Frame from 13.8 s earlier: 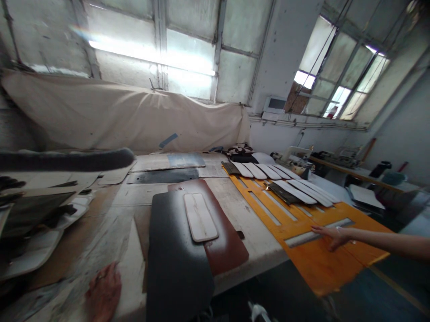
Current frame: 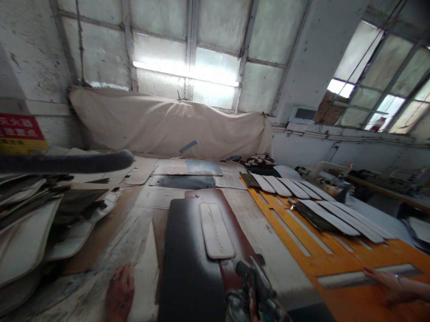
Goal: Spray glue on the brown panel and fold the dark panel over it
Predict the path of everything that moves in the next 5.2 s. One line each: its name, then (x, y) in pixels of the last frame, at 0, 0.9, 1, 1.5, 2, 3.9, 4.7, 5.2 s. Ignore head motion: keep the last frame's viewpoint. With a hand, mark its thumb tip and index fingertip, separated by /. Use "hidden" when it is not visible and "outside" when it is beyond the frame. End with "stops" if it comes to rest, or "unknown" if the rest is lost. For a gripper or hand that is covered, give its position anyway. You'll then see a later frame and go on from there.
metal glue spray gun: (251, 291) (253, 314) (254, 317) outside outside hidden outside outside

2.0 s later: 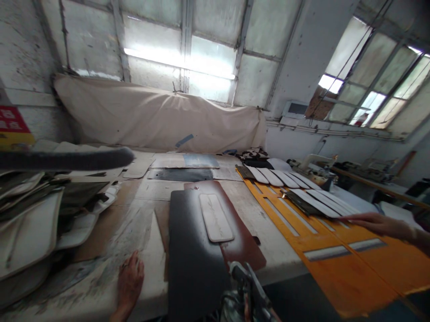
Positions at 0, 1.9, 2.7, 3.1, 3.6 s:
metal glue spray gun: (243, 293) hidden (244, 303) (243, 310) (253, 315)

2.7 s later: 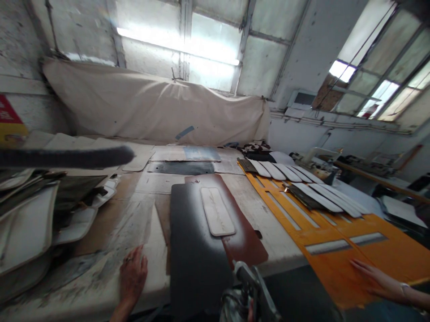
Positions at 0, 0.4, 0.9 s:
metal glue spray gun: (245, 294) (244, 302) (254, 306)

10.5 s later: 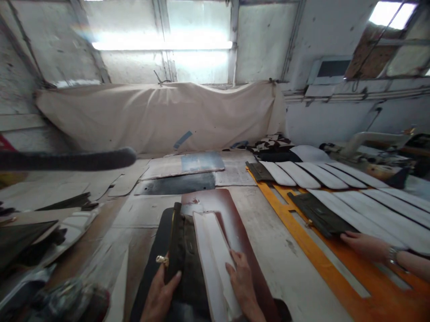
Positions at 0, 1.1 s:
dark olive panel with gold clasp and white backing: (193, 264) (204, 253)
left hand: (181, 268)/(177, 252) (197, 252)/(199, 237)
right hand: (233, 263)/(227, 250) (235, 262)/(229, 260)

